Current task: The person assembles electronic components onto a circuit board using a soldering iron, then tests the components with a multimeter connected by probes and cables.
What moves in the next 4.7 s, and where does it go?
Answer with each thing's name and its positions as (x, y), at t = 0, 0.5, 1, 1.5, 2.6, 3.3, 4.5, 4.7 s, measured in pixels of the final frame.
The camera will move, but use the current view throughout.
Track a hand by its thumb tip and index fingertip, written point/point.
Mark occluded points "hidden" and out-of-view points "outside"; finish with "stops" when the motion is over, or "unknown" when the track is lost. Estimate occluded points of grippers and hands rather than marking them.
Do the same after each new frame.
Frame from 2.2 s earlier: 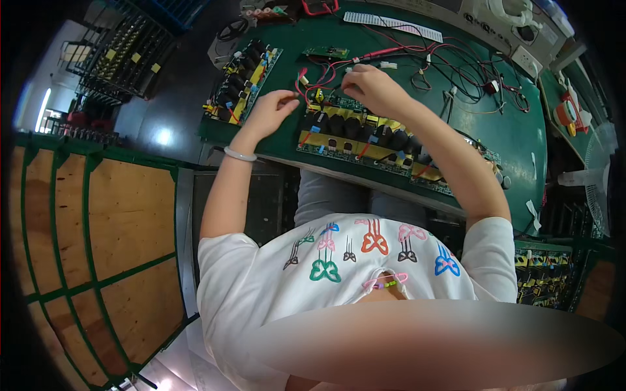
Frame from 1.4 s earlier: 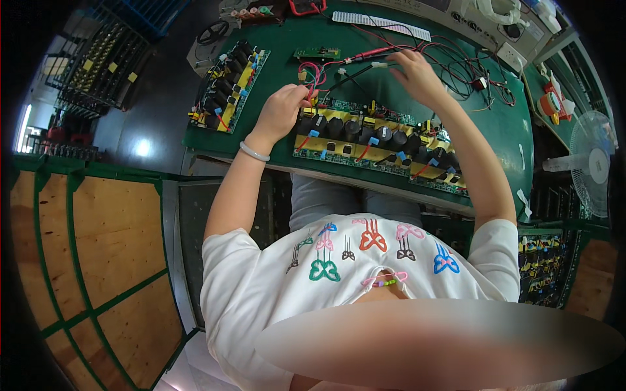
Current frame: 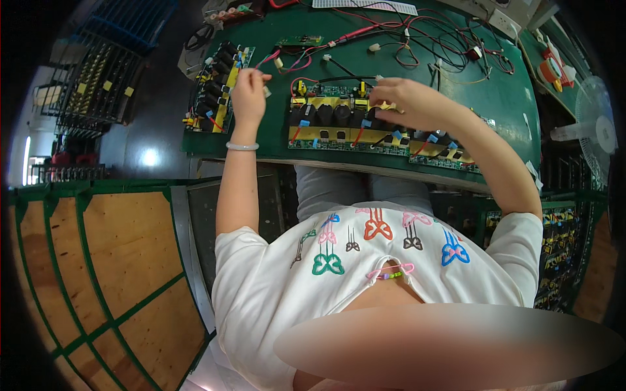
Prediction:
large circuit board with capacitors: (349, 119) (349, 127) (548, 125) (547, 297) (547, 267) (551, 281) stops
large circuit board with capacitors: (445, 143) (445, 143) (445, 143) (445, 143) (445, 143) (450, 140) (557, 300) (558, 297)
left hand: (259, 72)/(261, 75) (260, 85)/(265, 88) (251, 85)/(257, 87) (245, 82)/(252, 85) (247, 85)/(252, 87) (247, 88)/(253, 91) (247, 85)/(252, 86) (248, 83)/(253, 85)
right hand: (382, 115)/(376, 104) (373, 136)/(370, 116) (520, 145)/(542, 130) (540, 312)/(540, 320) (539, 269)/(542, 282) (476, 152)/(475, 131) (538, 302)/(552, 280) (546, 305)/(559, 285)

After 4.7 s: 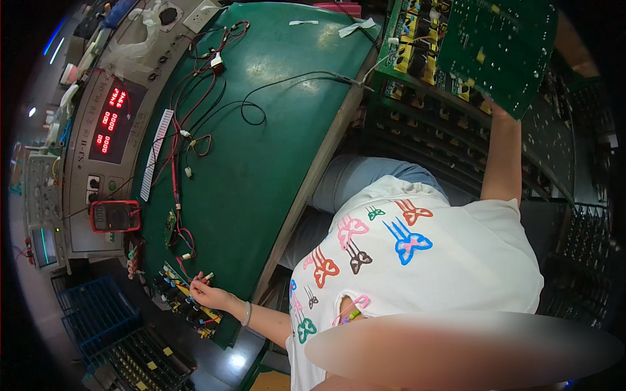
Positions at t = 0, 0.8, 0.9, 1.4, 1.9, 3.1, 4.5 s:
large circuit board with capacitors: (497, 49) (558, 62) (564, 72) (532, 93) (517, 83) (488, 72) hidden
grey test probe with yellow lead: (350, 81) (350, 81) (350, 81) (350, 81) (350, 81) (362, 84) (270, 12)
left hand: (192, 282)/(196, 277) (193, 286)/(196, 280) (192, 284)/(195, 278) (192, 285)/(195, 279) (191, 287)/(195, 281) (211, 266)/(197, 268) (245, 234)/(241, 229)
right hand: (504, 64)/(485, 34) (573, 80)/(571, 67) (567, 87)/(574, 94) (536, 118)/(543, 127) (520, 103)/(529, 110) (359, 88)/(366, 75) (283, 17)/outside

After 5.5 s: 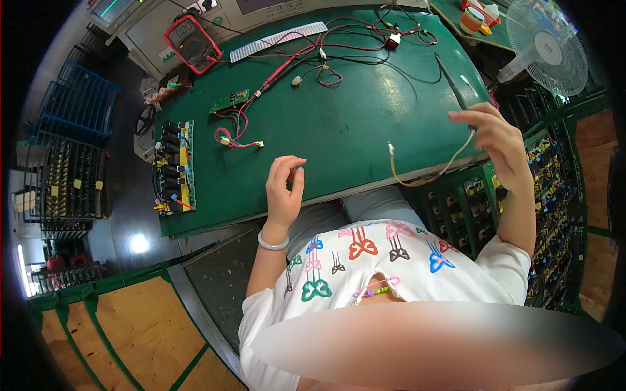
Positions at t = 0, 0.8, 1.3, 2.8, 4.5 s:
grey test probe with yellow lead: (462, 102) (461, 100) (467, 106) (457, 124) (470, 114)
left hand: (300, 169)/(302, 163) (391, 164)/(394, 173) (358, 128)/(357, 132) (331, 164)/(338, 156) (187, 180)/(180, 171)
right hand: (481, 141)/(478, 139) (459, 116)/(473, 94) (472, 114)/(470, 91) (466, 113)/(461, 98) (470, 107)/(471, 100)

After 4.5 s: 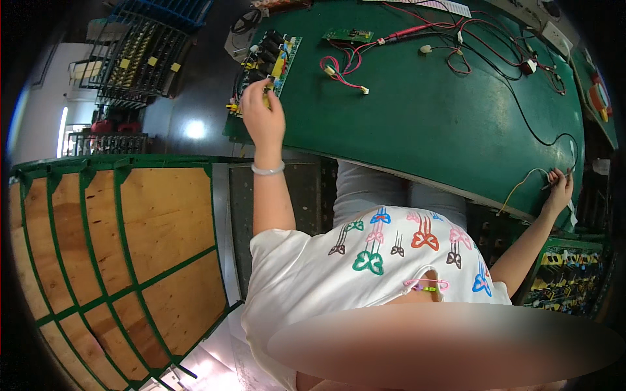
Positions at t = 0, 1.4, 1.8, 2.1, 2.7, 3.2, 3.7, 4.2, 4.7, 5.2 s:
large circuit board with capacitors: (266, 70) (444, 125) (437, 135) (432, 130) (417, 113) (418, 114) (413, 117) stops
left hand: (275, 93)/(271, 82) (430, 128)/(439, 115) (424, 142)/(433, 128) (424, 137)/(431, 122) (406, 118)/(412, 104) (406, 89)/(409, 75) (335, 67)/(317, 58) (326, 62)/(313, 50) (318, 82)/(314, 83) (329, 69)/(335, 61)
right hand: (563, 173)/(566, 167) (557, 171)/(565, 168) (556, 172)/(567, 171) (557, 171)/(568, 169) (558, 170)/(569, 170) (471, 91)/(469, 76) (424, 79)/(422, 70) (439, 73)/(446, 72) stops

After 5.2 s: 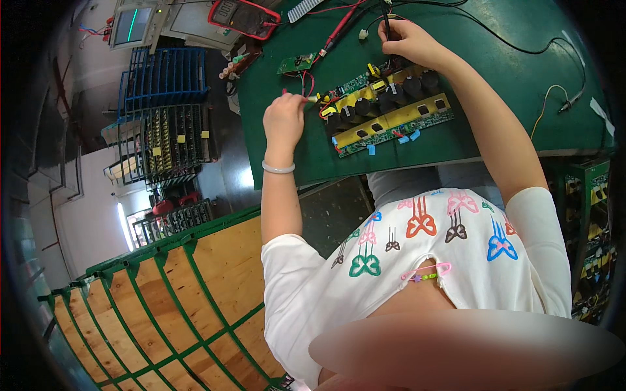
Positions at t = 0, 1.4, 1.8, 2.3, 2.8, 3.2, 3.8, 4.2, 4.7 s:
test cable with white plug: (363, 34) (363, 34) (363, 34) (363, 34) (374, 30) outside (390, 5) (388, 7) (383, 11)
left hand: (299, 103)/(300, 94) (368, 87)/(364, 84) (370, 82)/(367, 80) (375, 73)/(367, 67) (365, 32)/(351, 21) (369, 15)/(372, 14) (378, 20)/(379, 42) (376, 22)/(375, 44) (372, 21)/(371, 42)
right hand: (384, 48)/(389, 43) (396, 45)/(397, 40) (394, 45)/(397, 41) (387, 30)/(377, 22) (377, 26)/(367, 11) outside outside (402, 0)/outside (398, 3)/outside

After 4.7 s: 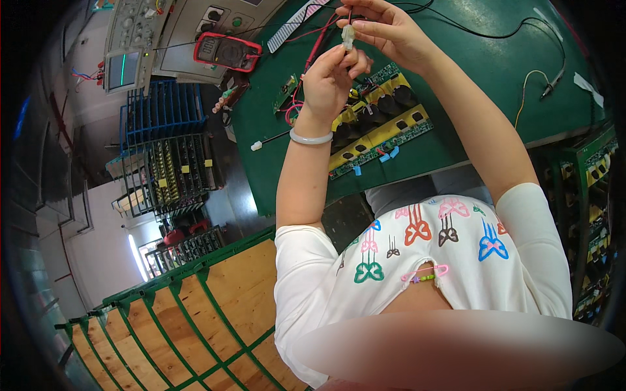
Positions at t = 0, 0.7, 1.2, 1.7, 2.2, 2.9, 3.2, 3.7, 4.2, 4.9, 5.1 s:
grey test probe with yellow lead: (552, 85) (552, 85) (552, 85) (552, 85) (552, 85) (551, 90) (471, 141) (450, 145) (423, 145) (439, 141) (444, 139)
test cable with white plug: (348, 33) (339, 27) (342, 13) (342, 13) (342, 13) (342, 13) (342, 13) hidden hidden hidden hidden
left hand: (338, 46)/(341, 67) (327, 43)/(346, 47) (318, 179)/(330, 160) (362, 207)/(375, 188) (410, 199)/(423, 183) (425, 200)/(437, 184) (446, 189)/(452, 142) (423, 205)/(430, 200) (409, 182)/(410, 174) (402, 159)/(399, 155) (404, 157)/(399, 156)
right hand: (360, 23)/(345, 4) (354, 24)/(344, 1) outside outside unknown

